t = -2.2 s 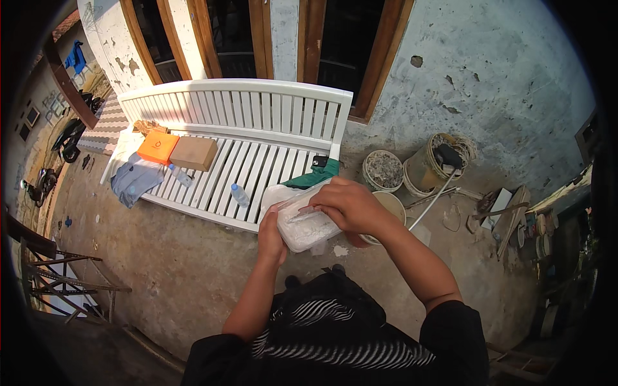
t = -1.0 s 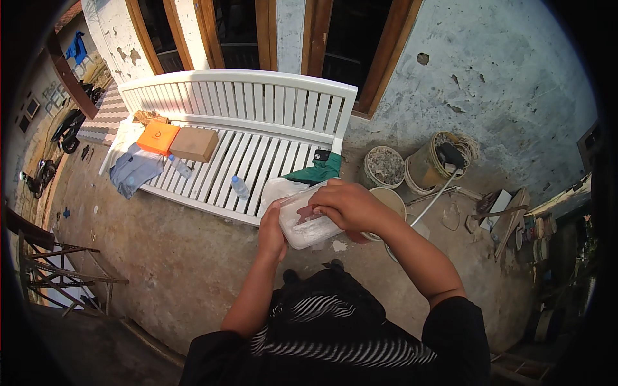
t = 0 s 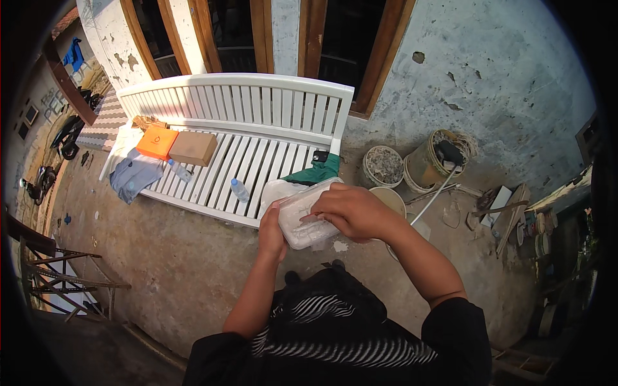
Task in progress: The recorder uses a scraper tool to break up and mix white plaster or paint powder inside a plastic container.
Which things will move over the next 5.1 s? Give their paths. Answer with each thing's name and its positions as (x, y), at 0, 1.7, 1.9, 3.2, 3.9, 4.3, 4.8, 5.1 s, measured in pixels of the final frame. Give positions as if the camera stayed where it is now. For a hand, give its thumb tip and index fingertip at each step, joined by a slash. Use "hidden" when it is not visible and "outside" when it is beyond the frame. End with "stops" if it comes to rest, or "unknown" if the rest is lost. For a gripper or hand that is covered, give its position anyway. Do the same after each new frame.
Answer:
red plastic scraper: (313, 218) (319, 225) (327, 223) (309, 211) (331, 191) (318, 191) (323, 220) (336, 213)
left hand: (275, 203)/(290, 198) (277, 204)/(292, 199) (278, 202)/(293, 198) (281, 202)/(297, 197) (284, 195)/(301, 191) stops
right hand: (323, 218)/(315, 213) (335, 224)/(324, 222) (340, 223)/(331, 219) (322, 213)/(315, 207) (345, 196)/(339, 189) (333, 195)/(327, 190) (337, 220)/(327, 215) (350, 214)/(341, 209)

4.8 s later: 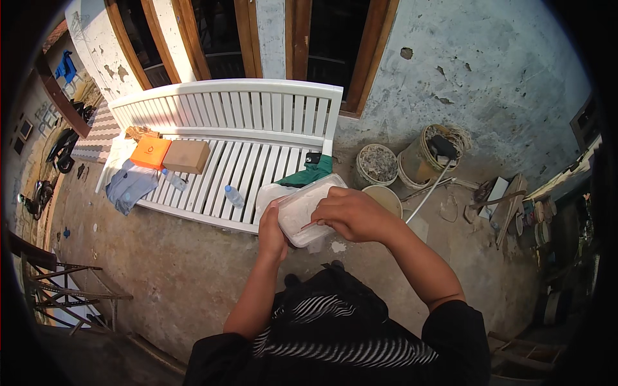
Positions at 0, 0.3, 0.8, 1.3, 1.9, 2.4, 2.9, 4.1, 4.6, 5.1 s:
clear plastic container of white plaster: (312, 210) (313, 209) (316, 214) (319, 217) (320, 210) stops
red plastic scraper: (313, 224) (325, 217) (313, 207) (305, 199) (322, 209) (330, 177) (313, 203) (332, 208) (315, 218) (330, 222)
left hand: (273, 203)/(289, 197) (274, 201)/(289, 195) (278, 202)/(293, 196) (280, 202)/(296, 196) stops
right hand: (327, 223)/(317, 219) (339, 217)/(330, 212) (323, 206)/(317, 201) (319, 198)/(312, 193) (335, 210)/(328, 205) (341, 178)/(339, 172) (330, 203)/(322, 200) (347, 213)/(337, 206) (335, 220)/(323, 215) (348, 226)/(335, 220)

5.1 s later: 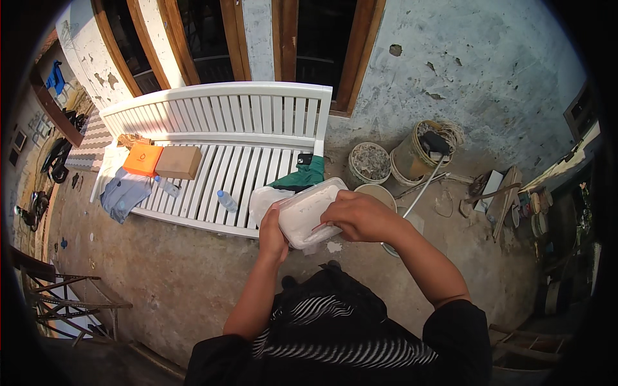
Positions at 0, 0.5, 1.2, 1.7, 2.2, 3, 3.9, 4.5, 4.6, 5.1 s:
clear plastic container of white plaster: (314, 212) (307, 219) (298, 216) (297, 217) (300, 215) (311, 224) (310, 218) (308, 221) (307, 220) (302, 219)
red plastic scraper: (322, 226) (298, 202) (296, 216) (289, 204) (302, 197) (304, 214) (303, 214) (304, 212) (297, 220) (304, 205)
left hand: (274, 205)/(289, 199) (268, 207)/(284, 201) (258, 209)/(273, 203) (259, 207)/(274, 200) (258, 207)/(273, 200) (268, 212)/(282, 208) (270, 208)/(285, 202) (270, 210)/(285, 204) (267, 211)/(282, 204) (262, 212)/(277, 206)
right hand: (340, 229)/(327, 223) (312, 202)/(305, 197) (306, 215)/(298, 211) (301, 203)/(294, 198) (308, 194)/(305, 189) (303, 210)/(299, 207) (314, 212)/(308, 208) (308, 214)/(301, 208) (308, 222)/(300, 216) (316, 209)/(309, 203)

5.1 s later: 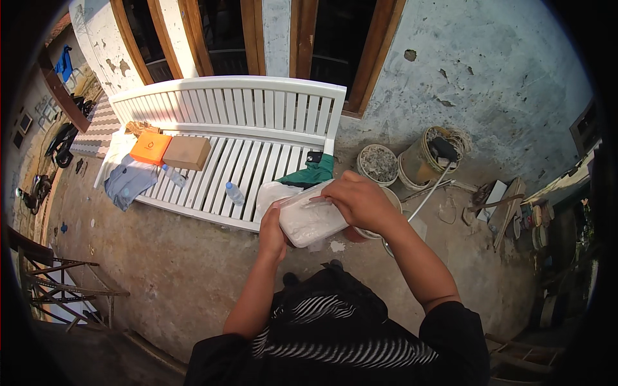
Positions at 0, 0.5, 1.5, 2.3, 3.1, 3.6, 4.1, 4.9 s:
clear plastic container of white plaster: (314, 213) (313, 213) (309, 210) (311, 215) (318, 221) (313, 226) (318, 227) (313, 212)
red plastic scraper: (320, 199) (301, 217) (301, 227) (304, 218) (334, 194) (327, 201) (336, 203) (328, 234)
left hand: (275, 204)/(290, 199) (275, 203)/(289, 199) (269, 202)/(285, 197) (274, 203)/(289, 199) (277, 207)/(292, 201) (272, 210)/(296, 206) (276, 212)/(303, 209) (270, 206)/(291, 201)
right hand: (332, 203)/(325, 197) (314, 218)/(309, 215) (322, 228)/(308, 226) (322, 221)/(311, 216) (336, 189)/(336, 189) (330, 194)/(330, 192) (340, 198)/(336, 193) (346, 244)/(333, 238)

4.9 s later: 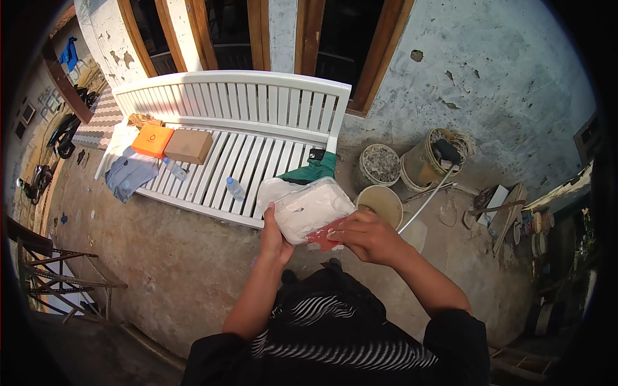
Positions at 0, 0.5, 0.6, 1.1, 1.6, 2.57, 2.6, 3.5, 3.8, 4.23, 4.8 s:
clear plastic container of white plaster: (313, 210) (317, 209) (318, 209) (338, 203) (372, 232) (378, 247) (378, 244) (354, 215) (354, 220) hidden hidden
red plastic scraper: (327, 234) (332, 234) (333, 234) (356, 200) (397, 209) (397, 228) (396, 229) (384, 236) (394, 237) (400, 239) (395, 240)
right hand: (345, 244)/(332, 238) (351, 243)/(338, 238) (351, 241)/(339, 236) (371, 208)/(368, 201) (401, 206)/(395, 200) (407, 227)/(401, 219) (406, 230)/(401, 223) (401, 247)/(393, 243) (415, 243)/(406, 243) (420, 247)/(413, 246) (412, 256)/(404, 251)

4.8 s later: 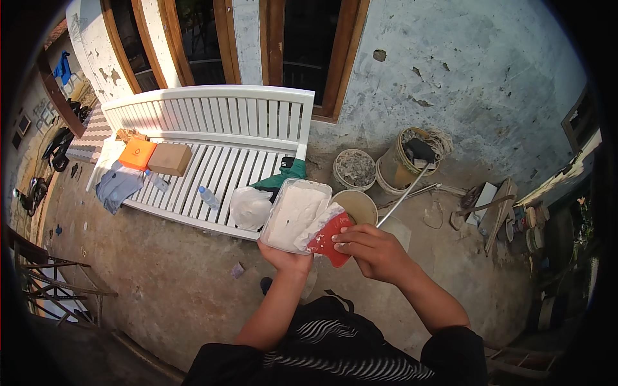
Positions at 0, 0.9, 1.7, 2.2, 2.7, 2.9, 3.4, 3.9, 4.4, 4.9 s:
clear plastic container of white plaster: hidden (298, 216) (299, 214) (300, 213) (304, 214) (307, 215) (314, 212) (315, 213) (309, 219) (305, 220)
red plastic scraper: (329, 234) (346, 204) (338, 228) (355, 188) (340, 183) (332, 189) (344, 178) (345, 179) (332, 184) (299, 233)
right hand: (353, 253)/(338, 246) (366, 210)/(360, 200) (350, 249)/(336, 240) (368, 199)/(362, 186) (352, 188)/(356, 178) (347, 195)/(350, 185) (354, 190)/(362, 185) (355, 194)/(364, 191) (347, 197)/(352, 191) (320, 236)/(325, 227)

